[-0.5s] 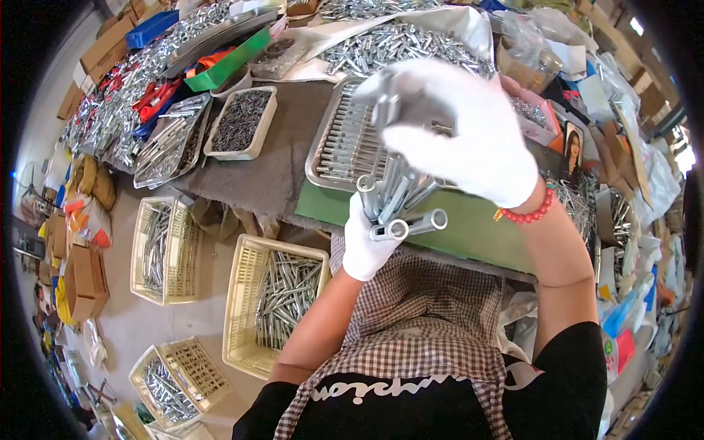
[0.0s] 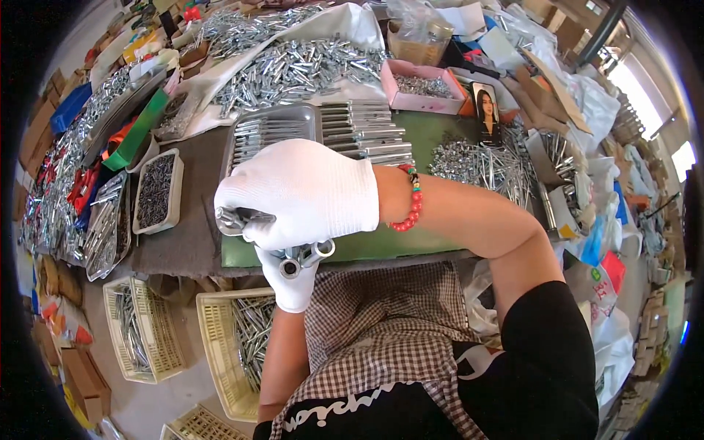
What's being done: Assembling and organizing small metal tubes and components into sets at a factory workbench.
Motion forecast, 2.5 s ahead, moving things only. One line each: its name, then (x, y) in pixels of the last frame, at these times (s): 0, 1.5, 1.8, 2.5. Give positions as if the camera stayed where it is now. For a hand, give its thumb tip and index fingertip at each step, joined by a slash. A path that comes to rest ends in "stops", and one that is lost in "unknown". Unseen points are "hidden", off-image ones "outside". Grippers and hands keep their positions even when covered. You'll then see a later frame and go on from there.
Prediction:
bunch of silver metal tubes: (299, 255) (291, 241) (300, 227) hidden
thin metal rods with thick ends: hidden (269, 114) (285, 101) (251, 236)
left hand: (315, 242)/(271, 221) (324, 243)/(275, 223) (323, 239)/(277, 218) (288, 227)/(271, 228)
right hand: (256, 227)/(247, 213) (254, 117)/(257, 102) (283, 124)/(243, 35) (262, 240)/(222, 228)

